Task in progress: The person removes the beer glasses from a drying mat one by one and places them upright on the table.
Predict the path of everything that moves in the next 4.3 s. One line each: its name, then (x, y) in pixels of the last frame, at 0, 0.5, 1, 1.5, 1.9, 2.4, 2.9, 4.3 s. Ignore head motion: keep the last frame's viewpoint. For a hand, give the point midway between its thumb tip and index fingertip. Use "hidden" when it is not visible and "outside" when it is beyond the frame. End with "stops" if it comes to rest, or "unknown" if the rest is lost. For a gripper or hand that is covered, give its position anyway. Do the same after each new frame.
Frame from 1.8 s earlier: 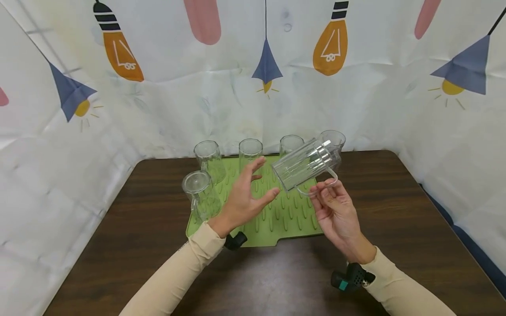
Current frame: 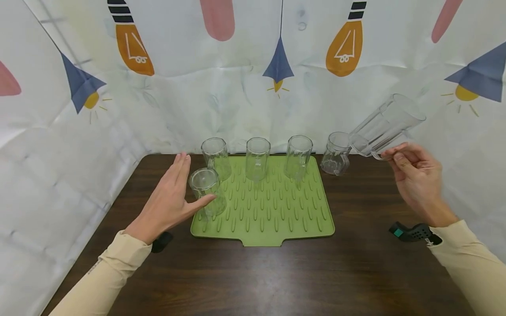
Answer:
clear glass beer mug: (387, 126) (398, 126) (394, 132) (380, 142) (372, 148) (367, 154) (362, 157) (360, 156)
left hand: (190, 176) (183, 186) (183, 198) (190, 211) (196, 217) (197, 221) unknown
right hand: (393, 152) (400, 149) (392, 154) (378, 162) (370, 166) (365, 170) (361, 173) (385, 156)

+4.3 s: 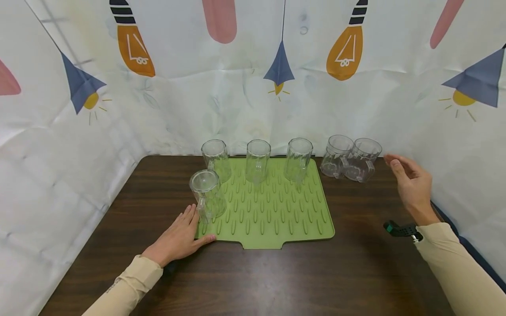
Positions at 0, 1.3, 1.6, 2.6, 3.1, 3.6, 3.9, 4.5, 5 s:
right hand: (385, 159) (292, 183) (278, 190) (235, 208) (214, 219) (198, 218) (193, 219) (188, 219) (195, 216)

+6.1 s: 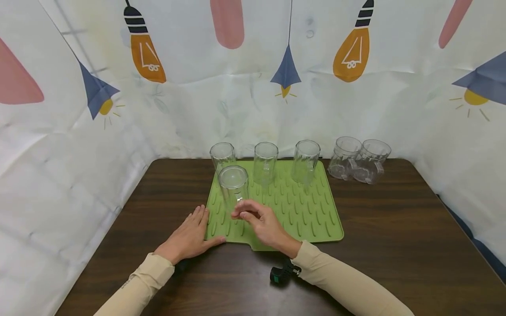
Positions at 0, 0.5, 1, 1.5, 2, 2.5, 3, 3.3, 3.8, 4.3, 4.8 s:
clear glass beer mug: (235, 190) (245, 189) (249, 190) (253, 187) (263, 182) (271, 179) (280, 176) (283, 176) (284, 179) (282, 183) (281, 183)
right hand: (228, 213) (241, 212) (250, 215) (259, 213) (274, 206) (283, 203) (290, 202) (291, 205) (290, 210) (287, 212) (286, 215)

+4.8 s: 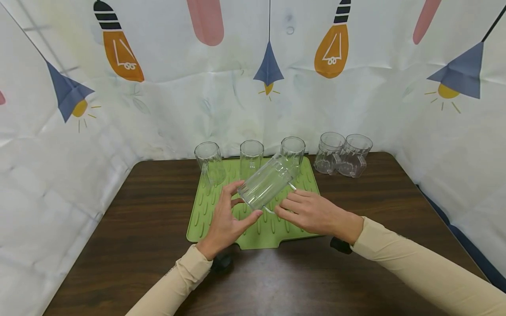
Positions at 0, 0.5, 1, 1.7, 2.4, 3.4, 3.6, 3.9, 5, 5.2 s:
left hand: (244, 198) (243, 197) (242, 197) (241, 193) (239, 190) (241, 189) (242, 189) (244, 188) (248, 188) (249, 189)
right hand: (273, 213) (271, 214) (270, 214) (278, 201) (301, 183) (288, 196) (284, 198) (281, 198) (289, 200) (291, 198)

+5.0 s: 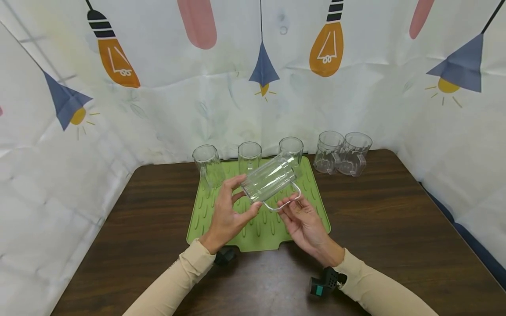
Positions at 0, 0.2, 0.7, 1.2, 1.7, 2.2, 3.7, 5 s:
clear glass beer mug: (269, 179) (270, 179) (273, 175) (287, 163) (306, 151) (330, 140) (399, 114) (404, 133)
left hand: (244, 191) (245, 191) (244, 188) (237, 191) (227, 196) (220, 200) (202, 215) (203, 220)
right hand: (285, 202) (287, 201) (293, 195) (308, 184) (324, 174) (346, 164) (406, 137) (405, 152)

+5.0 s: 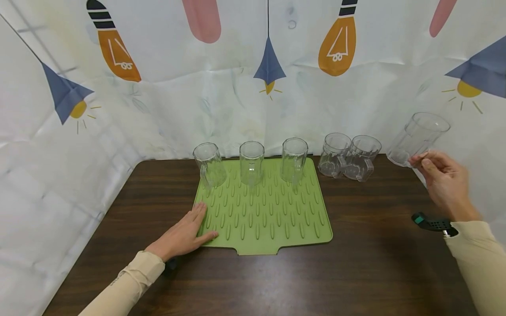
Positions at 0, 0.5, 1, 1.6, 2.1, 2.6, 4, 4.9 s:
clear glass beer mug: (417, 140) (404, 150) (393, 157) (389, 161) stops
right hand: (418, 159) (404, 169) (393, 175) (387, 179) (404, 174) (414, 162) (311, 172) (292, 173)

